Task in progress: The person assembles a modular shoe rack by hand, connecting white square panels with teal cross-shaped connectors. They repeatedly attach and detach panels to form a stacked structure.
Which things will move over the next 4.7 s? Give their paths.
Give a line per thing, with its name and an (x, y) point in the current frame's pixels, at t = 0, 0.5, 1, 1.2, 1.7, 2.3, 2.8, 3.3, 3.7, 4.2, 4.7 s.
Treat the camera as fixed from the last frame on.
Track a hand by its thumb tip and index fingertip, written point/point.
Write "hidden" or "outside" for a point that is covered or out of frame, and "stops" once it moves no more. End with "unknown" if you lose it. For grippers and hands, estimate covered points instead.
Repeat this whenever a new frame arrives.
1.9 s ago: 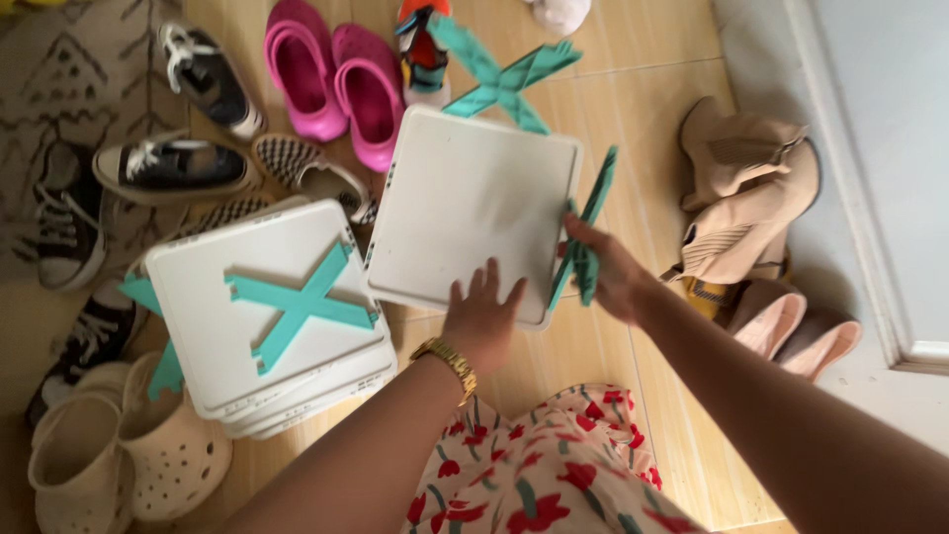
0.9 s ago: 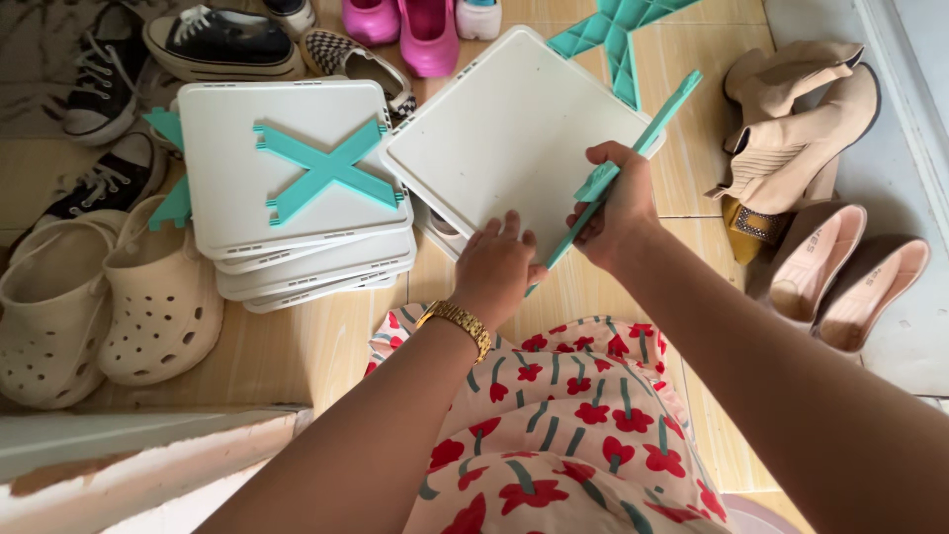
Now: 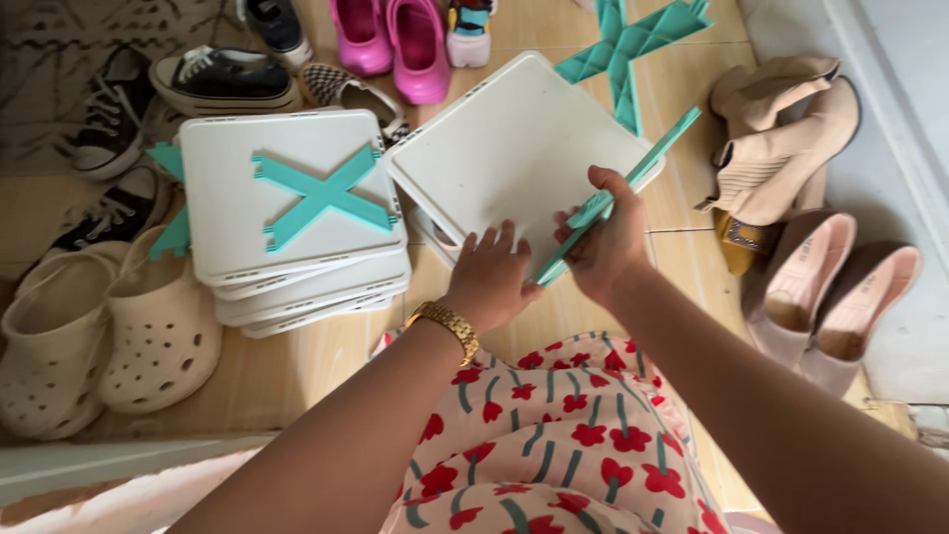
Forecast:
teal cross connector: (611, 200) (658, 178) (771, 68) (845, 84) (699, 156) (627, 146) (286, 121) (223, 201) (235, 200) stops
white and teal shoe rack: (519, 163) (539, 160) (533, 182) (533, 182) (533, 182) (533, 182) (533, 182) (510, 175) (509, 170) (538, 166) (539, 167)
left hand: (536, 292)/(522, 247) (546, 285)/(539, 238) (558, 223)/(548, 193) (579, 211)/(571, 179) (638, 175)/(629, 168) (537, 111)/(556, 113) (304, 144)/(306, 152) (229, 179)/(192, 183) (530, 274)/(516, 240) (481, 240)/(493, 231) (532, 246)/(533, 248)
right hand: (594, 173)/(580, 198) (650, 134)/(629, 151) (731, 1)/(667, 87) (803, 2)/(733, 72) (661, 88)/(602, 148) (750, 91)/(719, 73) (682, 181)/(680, 172) (612, 217)/(609, 203) (601, 217)/(598, 204) (586, 244)/(591, 237) (591, 250)/(592, 246)

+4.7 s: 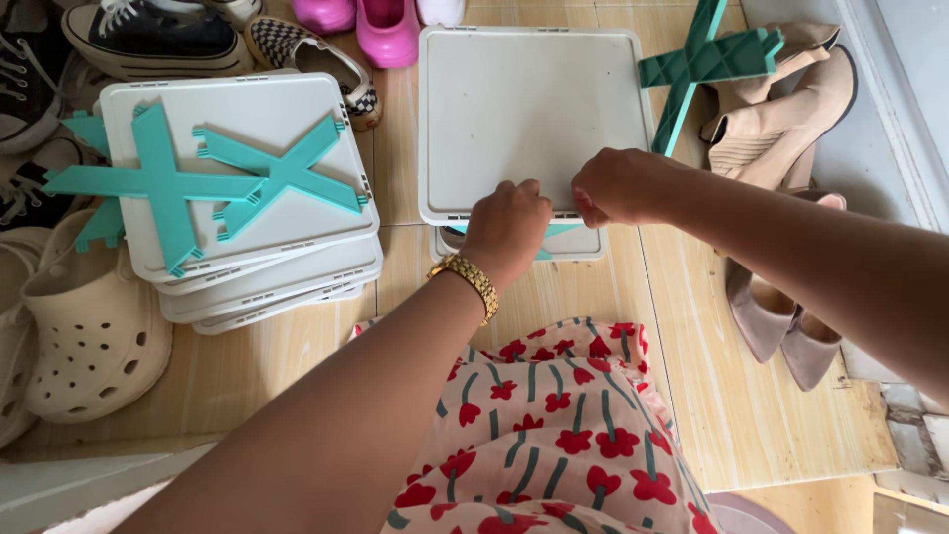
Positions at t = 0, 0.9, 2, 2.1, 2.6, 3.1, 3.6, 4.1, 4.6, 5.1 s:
teal cross connector: (162, 184) (162, 184) (140, 193) (114, 181) (787, 71) (813, 235) (677, 278) stops
teal cross connector: (694, 62) (694, 62) (694, 62) (694, 62) (694, 62) (694, 62) (694, 62) (678, 134) (632, 144) (643, 133)
white and teal shoe rack: (534, 131) (535, 133) (534, 125) (534, 125) (534, 125) (534, 125) (551, 127) (532, 177) (493, 179) (501, 173)
left hand: (527, 220)/(528, 223) (525, 218)/(528, 221) (181, 248)/(136, 261) (160, 222)/(129, 233) (680, 171)/(660, 109) (707, 225)/(703, 211) (561, 150)/(529, 164) (544, 214)/(561, 190) (564, 246)/(584, 156) (560, 228)/(589, 156)
right hand: (593, 223)/(594, 218) (581, 226)/(590, 211) (487, 279)/(492, 270) (492, 277)/(500, 270) (808, 204)/(774, 181) (852, 291)/(853, 285) (789, 197)/(783, 195) (667, 117)/(658, 137) (618, 160)/(613, 161) (619, 153)/(610, 161)

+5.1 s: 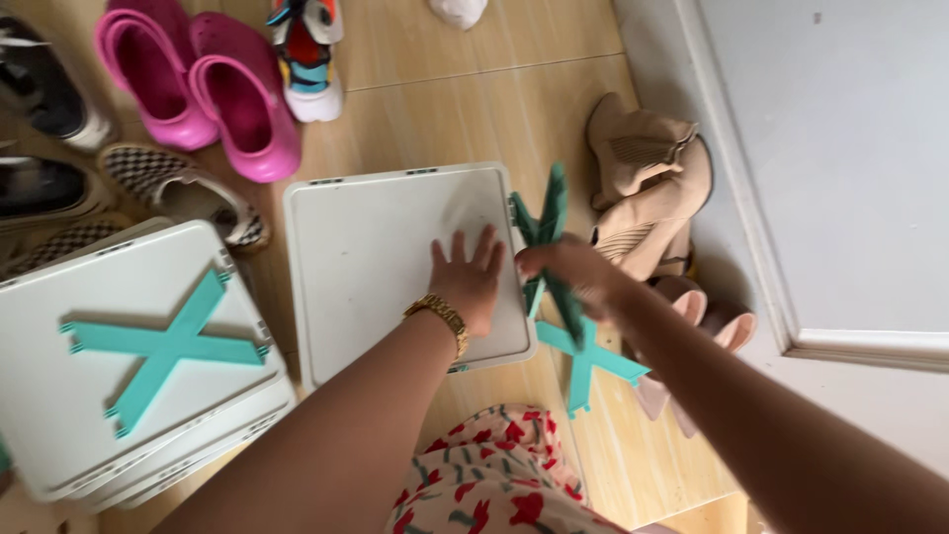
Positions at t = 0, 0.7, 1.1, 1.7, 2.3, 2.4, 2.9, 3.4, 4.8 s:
teal cross connector: (546, 252) (592, 177) (681, 249) (669, 357) (745, 273) (720, 262) (687, 270) stops
white and teal shoe rack: (408, 270) (406, 275) (437, 270) (437, 270) (437, 270) (437, 270) (434, 282) (475, 232) (429, 193)
left hand: (478, 323)/(498, 241) (478, 313)/(492, 274) (432, 296)/(436, 267) (398, 304)/(405, 282) (379, 296)/(381, 273) (388, 289)/(380, 267) (328, 307)/(302, 329) (397, 242)/(397, 252) (500, 289)/(499, 288)
right hand: (526, 264)/(518, 265) (576, 161)/(564, 168) (684, 254)/(684, 253) (688, 354)/(691, 348) (746, 283)/(745, 271) (697, 272)/(720, 264) (501, 354)/(491, 304) (436, 340)/(441, 261) (540, 263)/(537, 249)

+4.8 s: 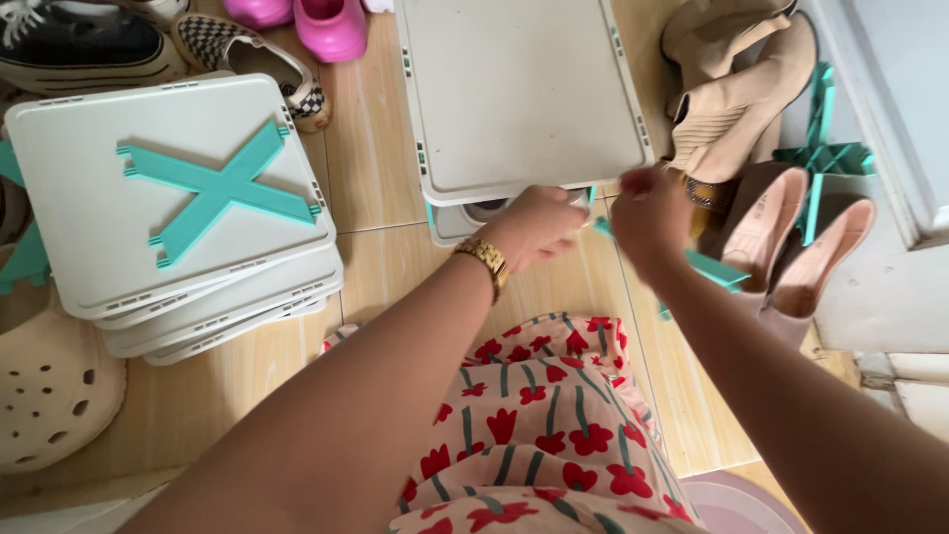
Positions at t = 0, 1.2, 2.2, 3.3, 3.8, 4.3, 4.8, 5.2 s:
white and teal shoe rack: (519, 104) (555, 94) (561, 94) (490, 80) (468, 72) (481, 48) (502, 87) (525, 92)
pair of black shoes: (489, 212) (509, 204) (607, 120) (860, 87) (808, 14) outside outside outside
left hand: (583, 215)/(581, 219) (472, 172)/(501, 137) (463, 125)/(481, 101) (364, 60)/(397, 11) (341, 105)/(368, 42) (359, 106)/(386, 26) (410, 114)/(410, 34) (332, 73)/(324, 88)
right hand: (630, 194)/(628, 181) (520, 214)/(532, 183) (610, 195)/(610, 185) (915, 38)/(893, 43) unknown

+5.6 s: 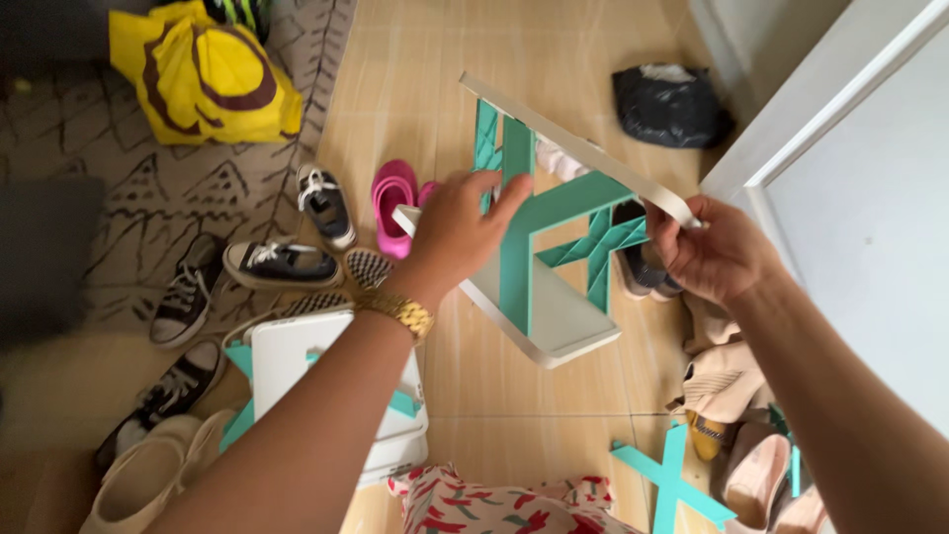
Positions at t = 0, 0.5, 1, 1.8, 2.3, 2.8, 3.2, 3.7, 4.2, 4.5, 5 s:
white and teal shoe rack: (541, 223) (548, 217) (554, 232) (576, 256) (588, 261) (551, 269) (523, 229) (561, 270) (566, 275) (596, 272) (542, 258)
left hand: (522, 181)/(491, 191) (594, 146)/(554, 179) (634, 179)/(579, 202) (615, 178)/(568, 173) (524, 178)/(521, 133) (561, 193)/(567, 169) (575, 188)/(553, 161) (592, 189)/(563, 176) (604, 201)/(577, 183) (547, 149)/(517, 169) (570, 160)/(578, 178)
right hand: (680, 205)/(653, 208) (709, 235)/(693, 261) (636, 186)/(644, 169) (649, 205)/(653, 195) (711, 227)/(687, 188) (679, 272)/(653, 236) (629, 157)/(642, 141) (651, 84)/(656, 138) (679, 89)/(677, 145) (751, 79)/(737, 144) (616, 166)/(608, 157)

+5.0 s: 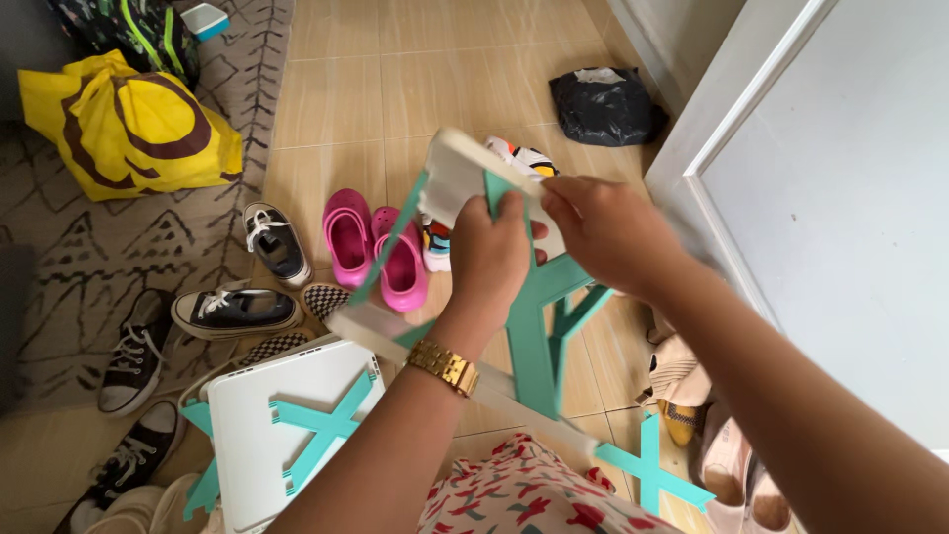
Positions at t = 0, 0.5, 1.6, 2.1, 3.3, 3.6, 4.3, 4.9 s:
white and teal shoe rack: (497, 289) (503, 292) (538, 305) (509, 289) (571, 301) (585, 296) (547, 269) (505, 223)
left hand: (514, 193)/(525, 209) (537, 197)/(526, 212) (555, 206)/(552, 214) (528, 188)/(529, 197) (531, 212)/(479, 210) (612, 228)/(566, 214) (570, 191)/(543, 155) (420, 137)/(409, 123)
right hand: (557, 197)/(550, 188) (559, 194)/(561, 189) (575, 135)/(572, 147) (579, 206)/(582, 197) (631, 100)/(634, 163) (665, 91)/(665, 157) (707, 115)/(661, 130) (626, 176)/(623, 169)

